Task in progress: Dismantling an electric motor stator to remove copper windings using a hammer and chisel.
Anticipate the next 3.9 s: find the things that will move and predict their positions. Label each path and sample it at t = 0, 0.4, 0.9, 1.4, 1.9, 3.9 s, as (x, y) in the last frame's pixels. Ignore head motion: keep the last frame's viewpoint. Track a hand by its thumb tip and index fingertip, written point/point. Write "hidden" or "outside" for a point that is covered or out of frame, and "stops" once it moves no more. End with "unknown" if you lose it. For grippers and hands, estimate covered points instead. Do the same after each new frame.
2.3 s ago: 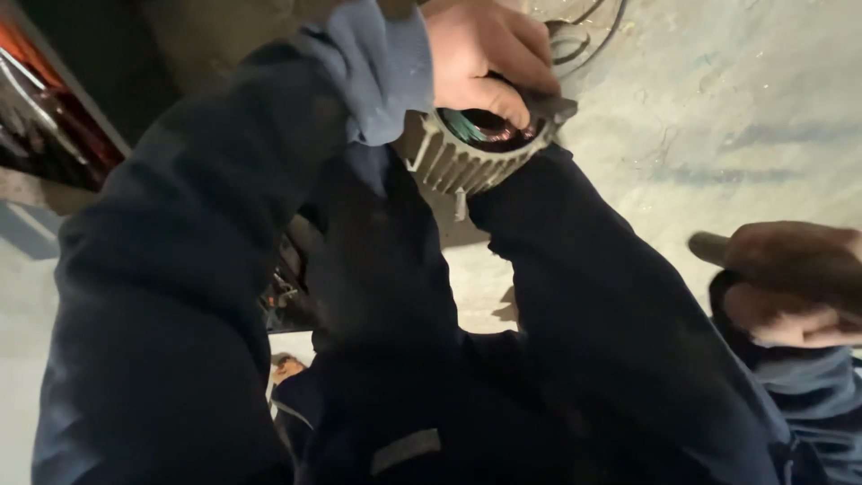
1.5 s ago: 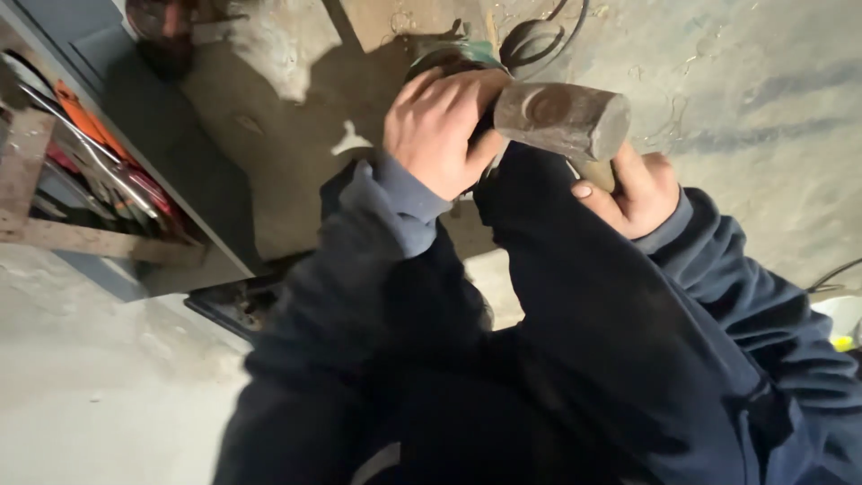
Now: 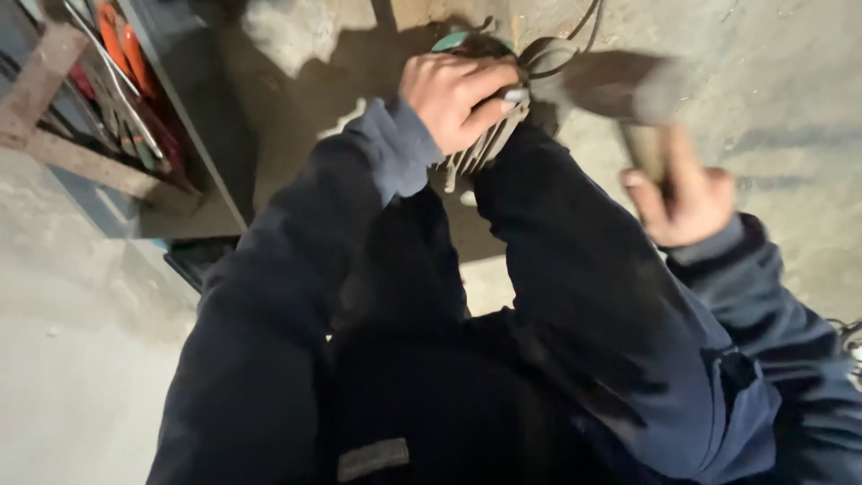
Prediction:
wooden-handled sledge hammer: (633, 108) (636, 86) (577, 115) (615, 111) (793, 143) (612, 144)
flat steel chisel: (506, 96) (495, 86) (489, 85) (499, 81) (489, 95) (322, 54)
left hand: (509, 102)/(514, 75) (499, 95)/(510, 73) (509, 92)/(515, 69) (503, 96)/(506, 73) (492, 98)/(504, 76) (348, 61)/(348, 52)
right hand: (628, 174)/(671, 118) (621, 153)/(660, 101) (584, 168)/(613, 108) (615, 167)/(647, 121) (672, 175)/(684, 153) (596, 88)/(612, 57)

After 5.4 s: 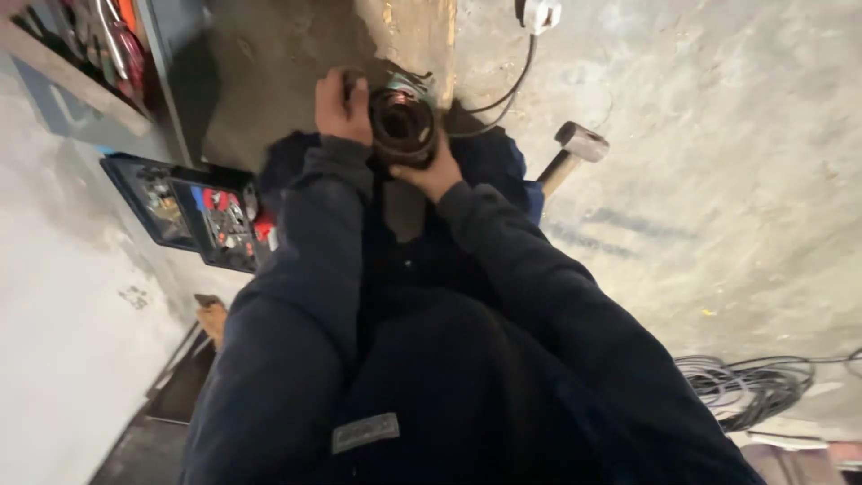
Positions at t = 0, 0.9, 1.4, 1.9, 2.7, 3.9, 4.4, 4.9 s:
wooden-handled sledge hammer: (570, 155) (570, 155) (570, 155) (570, 155) (570, 155) (563, 129) (576, 118) (429, 155)
finned motor stator with copper windings: (404, 124) (330, 74) (334, 85) (302, 97) (323, 73) (299, 54) (295, 44) (310, 43)
flat steel chisel: (349, 89) (272, 49) (204, 70) (235, 47) (270, 98) (317, 105) (311, 93) (317, 97)
left hand: (359, 76)/(350, 64) (276, 64)/(282, 49) (212, 66)/(206, 46) (247, 51)/(244, 46) (284, 149)/(294, 146) (322, 95)/(337, 73) (326, 86)/(322, 54) (313, 76)/(314, 48)
right hand: (394, 170)/(433, 112) (324, 130)/(367, 64) (323, 141)/(359, 62) (287, 132)/(322, 56) (322, 123)/(349, 35) (520, 166)/(540, 161) (526, 148)/(531, 134) (364, 155)/(372, 141)

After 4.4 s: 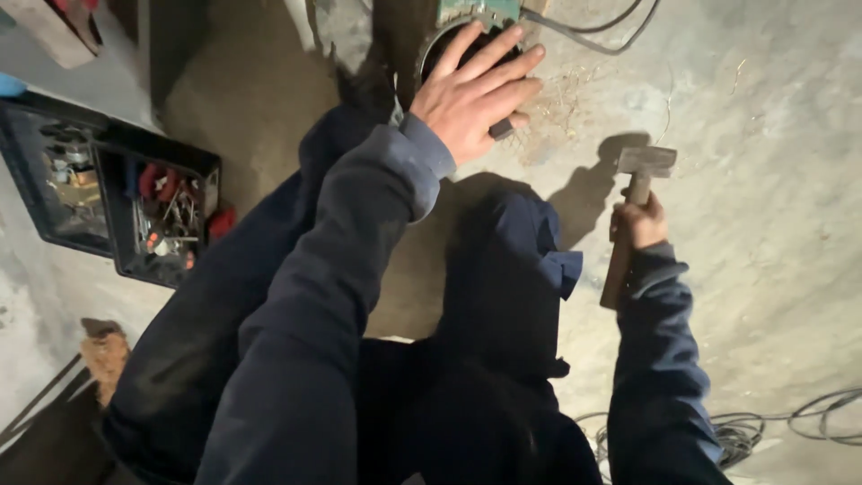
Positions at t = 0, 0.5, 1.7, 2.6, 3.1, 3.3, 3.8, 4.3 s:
wooden-handled sledge hammer: (642, 182) (541, 201) (578, 240) (579, 218) (565, 202) (570, 200) (610, 199) (617, 170)
finned motor stator with copper windings: (465, 54) (483, 59) (481, 59) (466, 108) (466, 108) (469, 107) (477, 92) (467, 117)
flat steel chisel: (496, 125) (502, 132) (500, 98) (537, 214) (491, 142) (506, 145) (540, 146) (523, 131)
left hand: (520, 124)/(534, 89) (502, 106)/(528, 79) (516, 86)/(525, 36) (572, 214)/(561, 199) (536, 162)/(564, 140) (546, 158)/(559, 144) (540, 141)/(558, 114) (513, 150)/(533, 133)
right hand: (621, 209)/(621, 194) (513, 201)/(533, 191) (536, 207)/(539, 198) (554, 234)/(554, 241) (551, 227)/(552, 225) (553, 225)/(557, 226) (582, 219)/(581, 226) (610, 200)/(596, 195)

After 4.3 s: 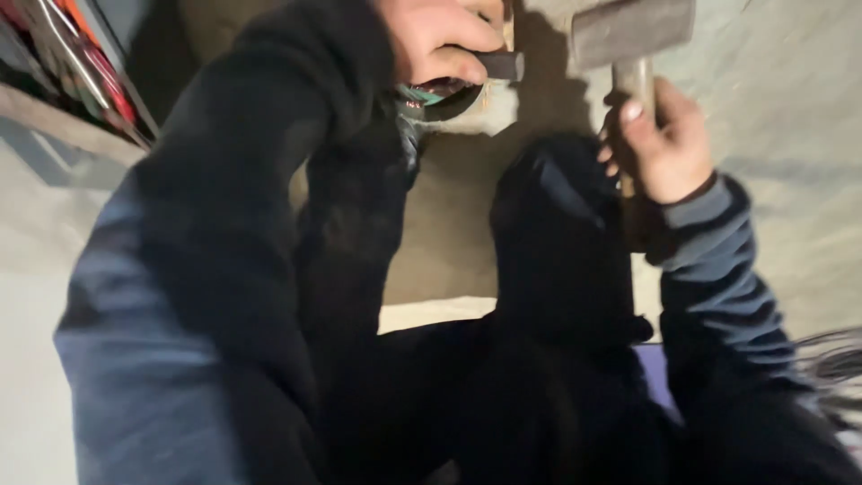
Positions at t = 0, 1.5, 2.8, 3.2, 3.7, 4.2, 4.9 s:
wooden-handled sledge hammer: (633, 61) (673, 55) (685, 64) (685, 60) (679, 66) (634, 26) outside
finned motor stator with copper windings: (444, 74) (429, 14) (426, 12) (426, 8) (421, 11) (412, 40) (390, 42)
flat steel chisel: (485, 65) outside outside outside outside (419, 17) (418, 14)
left hand: (481, 89)/(499, 62) (410, 30)/(407, 5) outside outside (430, 7)/outside (420, 36)/outside (418, 35)/outside
right hand: (627, 101)/(616, 101) (656, 76)/(662, 93) (664, 86)/(656, 84) (666, 81)/(656, 83) (662, 102)/(653, 100) (617, 74)/(636, 22) outside

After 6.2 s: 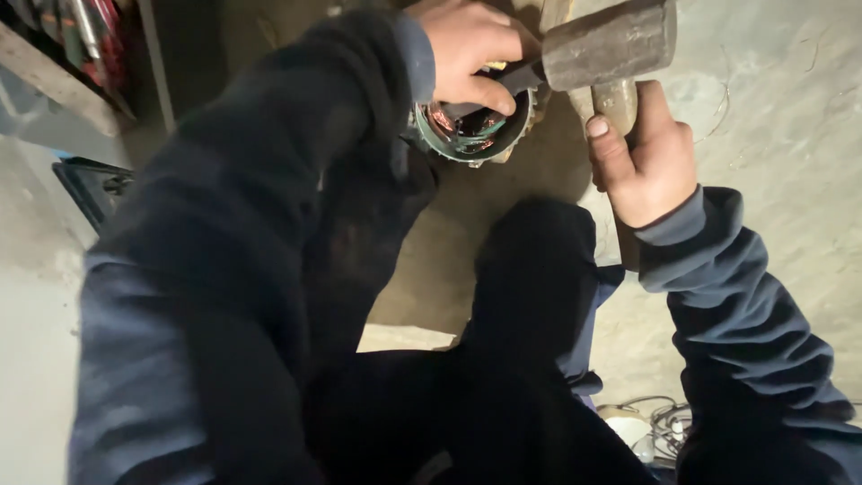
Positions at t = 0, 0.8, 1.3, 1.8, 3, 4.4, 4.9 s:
wooden-handled sledge hammer: (613, 74) (699, 171) (591, 78) (675, 57) (709, 97) (654, 146) (654, 146)
finned motor stator with copper windings: (471, 105) (471, 105) (471, 105) (471, 105) (473, 86) (492, 52) (480, 51)
flat steel chisel: (501, 88) (498, 81) (484, 86) (505, 84) (483, 77) hidden hidden
left hand: (504, 108)/(536, 57) (497, 108)/(522, 58) (483, 114)/(514, 53) (501, 113)/(529, 53) (488, 102)/(514, 31) (464, 106)/(472, 59) unknown
right hand: (593, 121)/(608, 88) (631, 124)/(631, 118) (580, 129)/(589, 126) (671, 120)/(695, 49) (678, 113)/(686, 115) unknown

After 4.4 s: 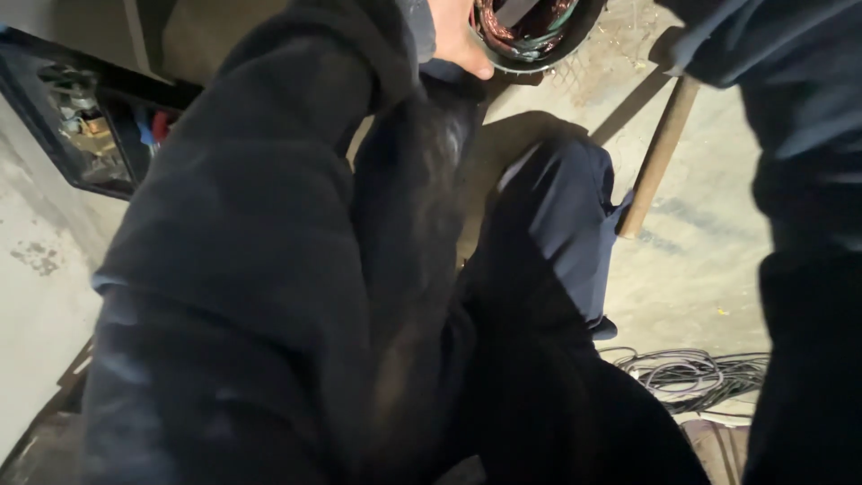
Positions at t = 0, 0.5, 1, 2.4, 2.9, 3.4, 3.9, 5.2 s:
wooden-handled sledge hammer: (673, 121) (673, 121) (673, 121) (673, 121) (673, 121) (673, 121) (673, 121) (662, 105)
finned motor stator with copper windings: (536, 20) (540, 21) (545, 23) outside outside outside outside (558, 17)
flat steel chisel: hidden hidden (523, 28) (630, 106) (594, 54) (556, 1) (542, 2) outside

